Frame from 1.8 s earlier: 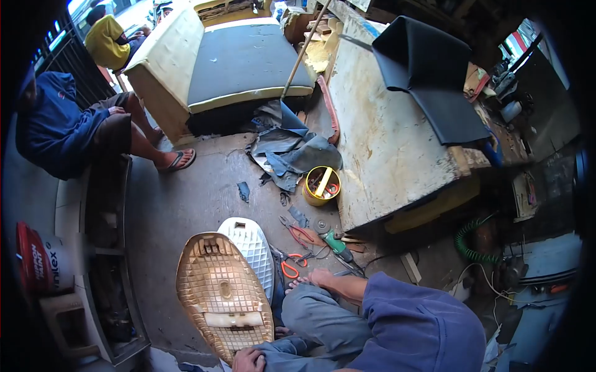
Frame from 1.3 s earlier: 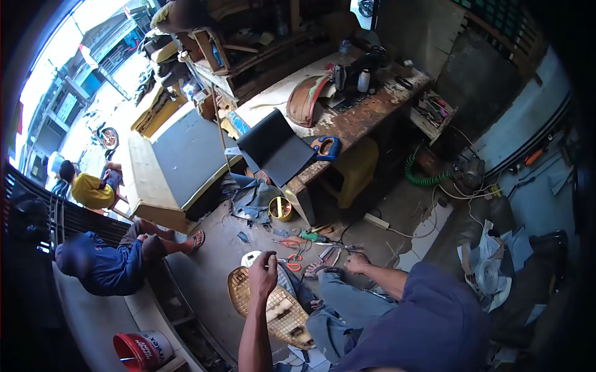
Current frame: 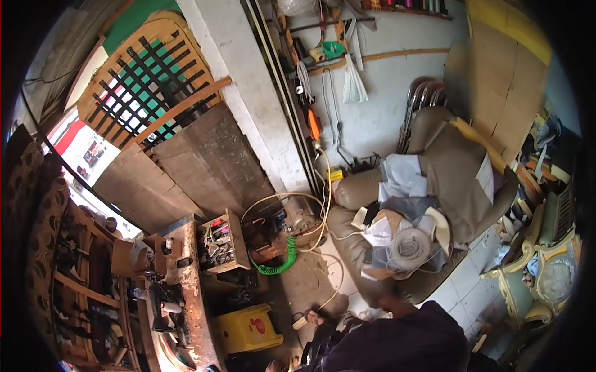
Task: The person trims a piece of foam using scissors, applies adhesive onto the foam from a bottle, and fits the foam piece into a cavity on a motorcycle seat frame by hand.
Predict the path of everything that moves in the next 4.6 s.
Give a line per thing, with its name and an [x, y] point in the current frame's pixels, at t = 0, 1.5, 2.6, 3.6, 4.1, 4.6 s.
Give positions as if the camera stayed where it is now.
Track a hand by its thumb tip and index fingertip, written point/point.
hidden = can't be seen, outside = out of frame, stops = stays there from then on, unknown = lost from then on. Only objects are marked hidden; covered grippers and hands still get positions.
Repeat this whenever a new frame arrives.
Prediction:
long knife with wooden handle: hidden hidden [343, 149] [243, 316] [248, 301] [292, 316]
left hand: [280, 342]/[286, 344] [294, 102]/[291, 94] [295, 121]/[291, 111] [212, 327]/[217, 328] [261, 295]/[263, 295] [310, 317]/[313, 323]
right hand: [377, 296]/[373, 297] [341, 168]/[340, 169] [329, 165]/[331, 167] [284, 312]/[288, 314] [296, 269]/[293, 269] [338, 180]/[338, 179]

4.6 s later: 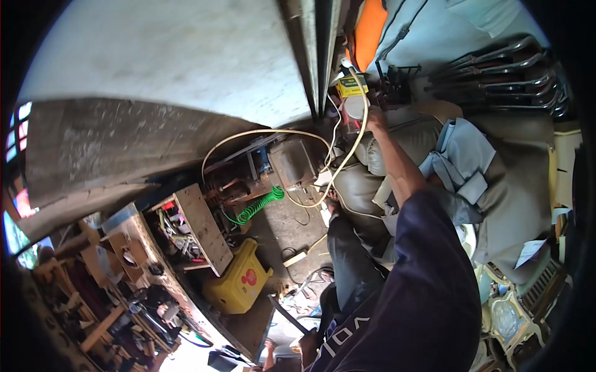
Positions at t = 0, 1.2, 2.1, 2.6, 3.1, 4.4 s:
long knife with wooden handle: [293, 322] hidden [287, 338] [317, 355] [352, 335] [357, 360]
plastic bottle of amber adhesive: hidden [336, 118] [337, 160] [290, 302] [286, 321] [303, 337]
left hand: [312, 329]/[314, 327] [273, 288]/[272, 287] [293, 345]/[297, 341] [311, 361]/[312, 357] [352, 345]/[359, 340] outside/[343, 371]
right hand: [363, 111]/[363, 109] [344, 114]/[341, 112] [349, 157]/[352, 155] [293, 300]/[292, 297] [283, 320]/[281, 317] [303, 339]/[300, 336]

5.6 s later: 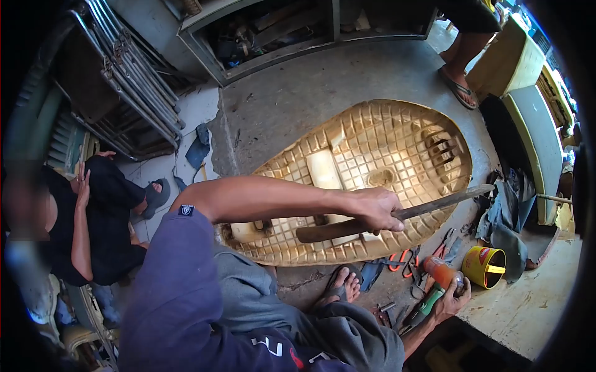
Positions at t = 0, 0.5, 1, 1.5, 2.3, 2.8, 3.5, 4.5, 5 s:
long knife with wooden handle: [399, 216] [387, 201] stops
plastic bottle of amber adhesive: [442, 273] [437, 275] [383, 286] [382, 281] [376, 284] [384, 291] [427, 332] [412, 341] [415, 322]
left hand: [402, 229]/[390, 227] [371, 199]/[373, 188] [392, 321]/[416, 301] [395, 315]/[415, 296] [389, 312]/[405, 301] [382, 313]/[400, 307] [408, 329]/[433, 324] [402, 364]/[426, 367] [407, 355]/[422, 360]
right hand: [456, 280]/[466, 278] [459, 284]/[462, 280] [417, 316]/[419, 310] [419, 312]/[418, 304] [405, 320]/[407, 311] [401, 321]/[400, 317] [429, 349]/[430, 337] outside outside

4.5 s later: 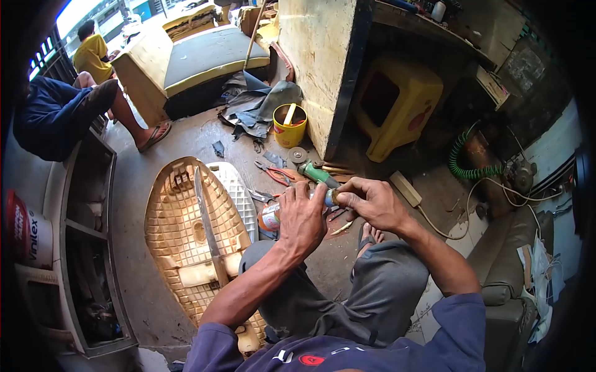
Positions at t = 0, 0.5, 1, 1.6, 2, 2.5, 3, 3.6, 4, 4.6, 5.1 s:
plastic bottle of amber adhesive: [284, 213] [276, 211] hidden hidden hidden hidden hidden [398, 151] [392, 150] hidden hidden
left hand: [323, 209]/[322, 187] [318, 206]/[321, 191] [362, 197]/[352, 172] [377, 180]/[369, 167] [404, 156]/[392, 144] [405, 146]/[394, 134] [406, 143]/[394, 131] [403, 145]/[388, 133] [398, 147]/[381, 135] [363, 201]/[360, 208] unknown
right hand: [340, 195]/[340, 194] [343, 196]/[349, 193] [372, 176]/[364, 172] [407, 163]/[399, 161] [479, 137]/[474, 136] [486, 137]/[480, 134] [464, 138]/[459, 135] [457, 145]/[454, 142] [447, 151]/[441, 149] [432, 167]/[426, 169] [495, 137]/[485, 146]

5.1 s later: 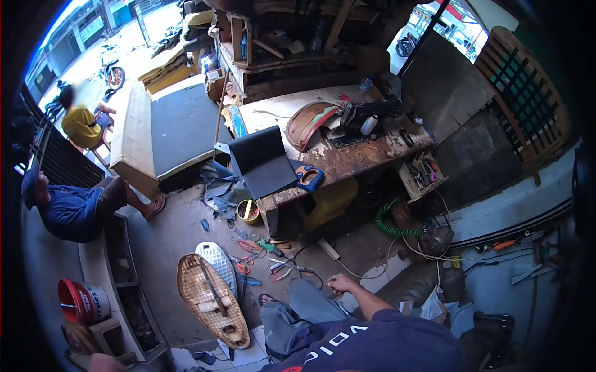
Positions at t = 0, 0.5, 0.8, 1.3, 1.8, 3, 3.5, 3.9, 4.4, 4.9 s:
reddish-orange seat pad: hidden hidden hidden [209, 122] [222, 138] [219, 168] stops
irregular cream foam scrap: hidden hidden hidden [240, 109] [240, 109] [240, 109] [240, 109] [243, 113] [239, 104] [214, 123]
right hand: [328, 285]/[327, 283] [304, 243]/[303, 241] [227, 134]/[226, 135] [227, 108]/[233, 107] stops

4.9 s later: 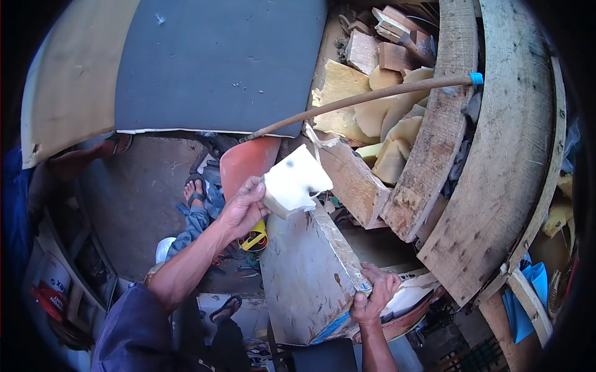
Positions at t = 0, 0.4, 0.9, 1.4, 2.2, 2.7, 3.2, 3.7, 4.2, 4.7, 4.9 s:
irregular cream foam scrap: [296, 181] [228, 249] [239, 367] outside outside [378, 322] stops
rectangular pale foam strip: hidden hidden hidden hidden hidden hidden hidden hidden hidden [491, 313] [441, 353]
left hand: [261, 183]/[265, 181] [207, 252]/[206, 250] outside/[214, 369] outside [207, 371]/[204, 364] [349, 305]/[326, 294] [352, 305]/[320, 294] [351, 304]/[318, 295] [352, 304]/[320, 294] [351, 303]/[319, 291] [353, 304]/[324, 292]
right hand: [356, 291]/[365, 274] [357, 293]/[365, 276] outside/[285, 349] outside outside [427, 346]/[433, 333] [525, 249]/[524, 243] [528, 244]/[526, 238] [513, 233]/[512, 226] [477, 326]/[477, 318] [429, 364]/[431, 358]

